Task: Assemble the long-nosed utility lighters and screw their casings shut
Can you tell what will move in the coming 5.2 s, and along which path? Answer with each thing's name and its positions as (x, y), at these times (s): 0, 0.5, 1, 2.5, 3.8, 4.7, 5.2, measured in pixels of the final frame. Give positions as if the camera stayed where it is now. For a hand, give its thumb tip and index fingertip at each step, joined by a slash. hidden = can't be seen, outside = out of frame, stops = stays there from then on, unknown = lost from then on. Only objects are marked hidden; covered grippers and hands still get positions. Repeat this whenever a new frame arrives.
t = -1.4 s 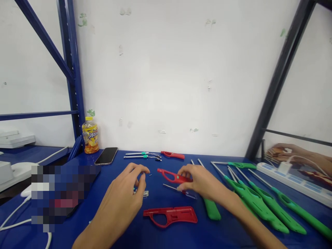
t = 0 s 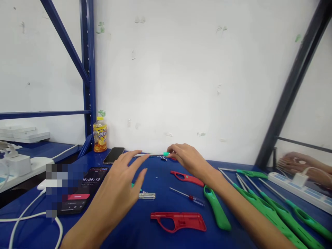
metal nozzle tube with green collar and wires: (159, 155) (176, 194) (176, 192) (154, 216) (152, 231) (153, 233) (151, 230)
open red lighter casing base half: (180, 221) (180, 221) (180, 221) (182, 222) (181, 235) stops
left hand: (144, 167)/(149, 156) (173, 197)/(180, 191) (170, 196)/(183, 186) (144, 216)/(154, 222) (143, 237)/(159, 225) (141, 238)/(162, 228) (147, 239)/(159, 217)
right hand: (168, 156)/(167, 154) (189, 193)/(186, 185) (188, 191)/(188, 192) (190, 241)/(184, 211) (194, 236)/(191, 238) (194, 238)/(190, 238) (195, 239)/(189, 239)

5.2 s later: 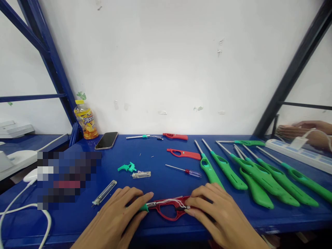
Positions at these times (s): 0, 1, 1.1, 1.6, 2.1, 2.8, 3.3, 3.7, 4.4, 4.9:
metal nozzle tube with green collar and wires: (143, 207) (115, 206) stops
green plastic trigger: (123, 167) (123, 162) (132, 166) (170, 205) (173, 207) (174, 205) (175, 204) stops
left hand: (142, 213)/(153, 194) (116, 162)/(120, 164) (127, 165)/(131, 167) (156, 197)/(163, 210) (159, 198)/(163, 209) (160, 196)/(165, 208) (157, 196)/(166, 206) (158, 195)/(166, 207) (160, 192)/(168, 203) (162, 193)/(169, 203)

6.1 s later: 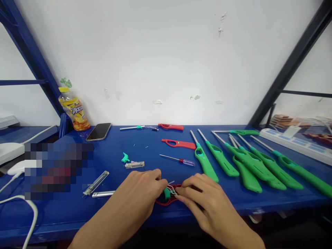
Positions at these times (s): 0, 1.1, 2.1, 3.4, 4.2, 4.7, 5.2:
clear plastic fuel tank: (135, 165) (135, 165) (135, 165) (135, 165) (135, 164) (161, 172) (178, 159)
left hand: (148, 186)/(157, 197) (137, 179)/(147, 184) (123, 158)/(131, 160) (114, 154)/(121, 154) (132, 162)/(133, 163) (156, 170)/(165, 169) (131, 162)/(134, 165)
right hand: (180, 195)/(176, 198) (185, 190)/(180, 188) (189, 184)/(182, 183) (192, 181)/(188, 180) (193, 180)/(189, 181) (170, 176)/(164, 170) (182, 165)/(179, 163)

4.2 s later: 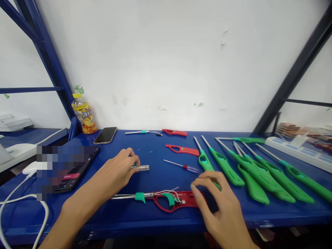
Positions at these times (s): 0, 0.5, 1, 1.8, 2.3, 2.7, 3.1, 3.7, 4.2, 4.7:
clear plastic fuel tank: (141, 168) (167, 178) (183, 165) (198, 165) (187, 167) (182, 172) (181, 177) (181, 179) (180, 180) (178, 183)
left hand: (137, 166)/(138, 167) (162, 175)/(170, 174) (136, 166)/(139, 169) (144, 165)/(145, 170) (160, 162)/(167, 162) (167, 166)/(172, 167) (172, 168)/(178, 174) (168, 170)/(178, 175) (157, 170)/(162, 186) (155, 175)/(160, 191)
right hand: (198, 187)/(194, 187) (175, 181)/(169, 176) (187, 171)/(184, 169) (198, 168)/(189, 167) (187, 173)/(184, 170) (184, 178)/(180, 178) (184, 184)/(177, 184) (182, 187)/(175, 185) (184, 188)/(173, 188) (183, 190)/(177, 198)

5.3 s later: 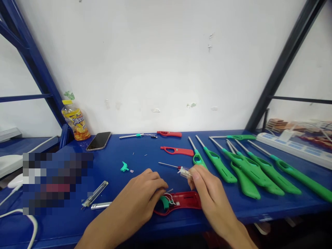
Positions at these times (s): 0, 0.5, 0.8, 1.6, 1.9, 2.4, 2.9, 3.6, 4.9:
clear plastic fuel tank: (186, 174) (179, 183) (180, 182) (178, 184) (177, 182) (176, 174) (178, 176) (183, 181) (180, 189)
left hand: (162, 187)/(169, 194) (153, 195)/(162, 198) (153, 194)/(160, 204) (152, 193)/(157, 204) (151, 193)/(159, 205) (152, 194)/(155, 206) (152, 195)/(156, 208) (164, 188)/(168, 192) (164, 185)/(167, 193)
right hand: (193, 171)/(190, 188) (176, 187)/(179, 194) (177, 187)/(180, 195) (175, 192)/(180, 197) (172, 186)/(181, 194) (165, 183)/(170, 188) (167, 183)/(175, 189) (185, 177)/(190, 193) (177, 186)/(181, 198)

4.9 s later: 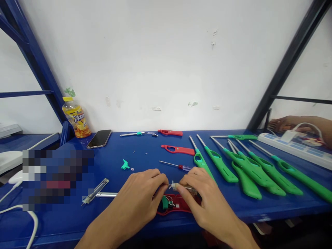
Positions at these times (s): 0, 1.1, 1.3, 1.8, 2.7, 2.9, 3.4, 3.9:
right hand: (178, 184)/(182, 197) (178, 185)/(174, 188) (178, 185)/(174, 189) (178, 184)/(175, 187) (180, 183)/(175, 187) (179, 183)/(175, 187) (179, 183)/(177, 189) (180, 184)/(176, 190)

